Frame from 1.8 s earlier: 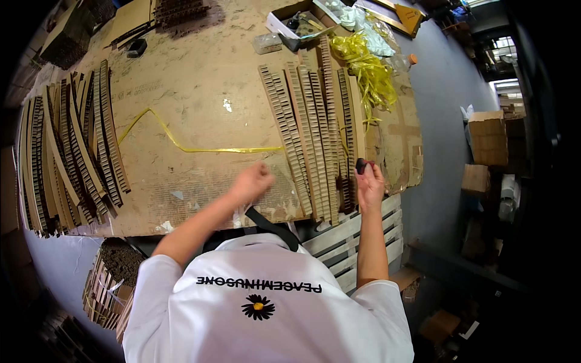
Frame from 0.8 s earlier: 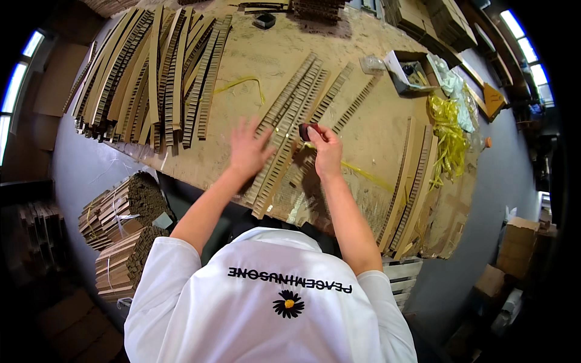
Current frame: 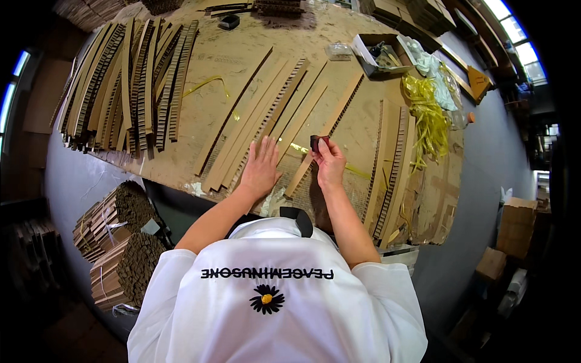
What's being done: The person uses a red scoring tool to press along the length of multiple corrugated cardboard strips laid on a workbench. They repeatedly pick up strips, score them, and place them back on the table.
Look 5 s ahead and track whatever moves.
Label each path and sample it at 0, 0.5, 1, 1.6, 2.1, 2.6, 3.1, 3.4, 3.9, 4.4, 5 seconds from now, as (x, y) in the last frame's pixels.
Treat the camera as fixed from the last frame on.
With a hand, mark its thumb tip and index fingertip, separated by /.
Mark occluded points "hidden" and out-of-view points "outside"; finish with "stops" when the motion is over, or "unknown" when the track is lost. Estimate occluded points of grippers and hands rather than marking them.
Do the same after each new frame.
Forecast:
small red and black tool: (318, 142) (323, 144) (326, 142) (308, 141) (399, 218) (393, 228) (384, 216) (379, 216) (353, 179) (325, 149) (296, 146)
long cardboard strip: (325, 134) (325, 134) (325, 134) (313, 118) (281, 122) (281, 122) (281, 122) (281, 122) (281, 122) (281, 122) hidden
long cardboard strip: (379, 168) (379, 168) (379, 168) (379, 168) (379, 168) (302, 135) (286, 134) stops
pair of cardboard strips: (399, 174) (399, 174) (399, 174) (399, 174) (399, 174) (399, 174) (394, 172) (387, 173) (306, 133) (296, 145) (296, 145)
long cardboard strip: (231, 109) (231, 109) (231, 109) (231, 109) (231, 109) (231, 109) (231, 109) (231, 109) (231, 109) (224, 104) (220, 106)
left hand: (282, 172)/(277, 148) (260, 155)/(264, 143) (270, 153)/(267, 143) (276, 167)/(278, 157) (346, 202)/(352, 193) (288, 180)/(294, 169) (374, 202)/(365, 189) (359, 206)/(351, 193) (294, 188)/(284, 176) (226, 142)/(211, 123) (214, 129)/(205, 115)
right hand: (322, 141)/(320, 140) (325, 142)/(324, 140) (329, 139)/(327, 138) (314, 141)/(312, 138) (403, 217)/(402, 214) (397, 227)/(396, 224) (389, 218)/(387, 213) (385, 222)/(385, 215) (361, 179)/(357, 177) (327, 146)/(325, 145) (298, 140)/(296, 140)

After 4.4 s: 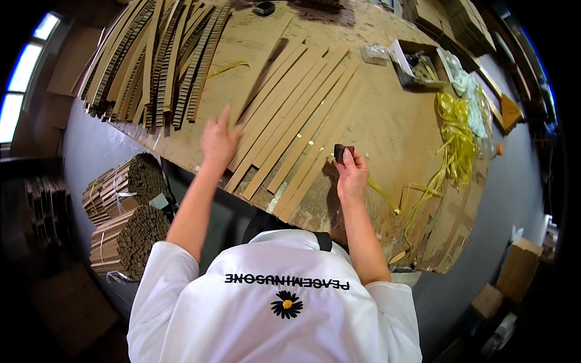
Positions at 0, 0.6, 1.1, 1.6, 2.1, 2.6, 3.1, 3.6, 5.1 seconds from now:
small red and black tool: (343, 152) (313, 145) (339, 51) (306, 36) (315, 47) (275, 72) (273, 74) (272, 76) (285, 75)
long cardboard strip: (243, 91) (240, 92) (261, 91) (250, 95) (248, 102) (248, 102) (248, 102) (248, 102) (251, 98)
left hand: (241, 130)/(228, 109) (231, 116)/(224, 100) (243, 108)/(233, 94) (245, 109)/(235, 97) (252, 115)/(239, 101) (248, 110)/(242, 102) (247, 111)/(240, 100) (245, 110)/(240, 101) (248, 98)/(243, 97)
right hand: (346, 150)/(344, 149) (316, 139)/(314, 139) (340, 50)/(340, 49) (300, 35)/(298, 34) (313, 44)/(311, 42) (279, 74)/(274, 69) (278, 78)/(270, 71) (277, 77)/(268, 72) (289, 77)/(281, 71)

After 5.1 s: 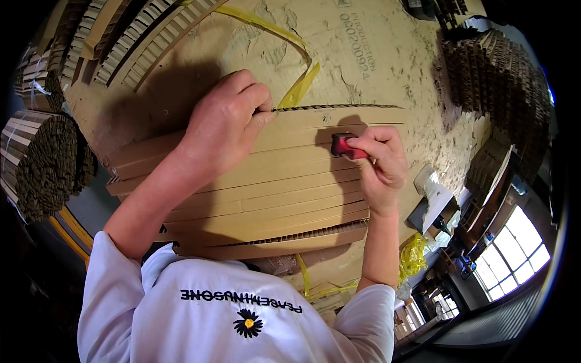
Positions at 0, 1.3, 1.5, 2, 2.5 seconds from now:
small red and black tool: (347, 146) (334, 135) (334, 135) (346, 161) (343, 150)
long cardboard strip: (271, 141) (264, 140) (261, 139) (278, 117) hidden
left hand: (262, 115)/(258, 110) (254, 137)/(251, 130) (257, 135)/(252, 131) (258, 111)/(251, 110) (229, 147)/(243, 115)
right hand: (348, 150)/(352, 140) (337, 138)/(338, 130) (338, 138)/(338, 131) (349, 164)/(354, 156) (342, 155)/(346, 147)

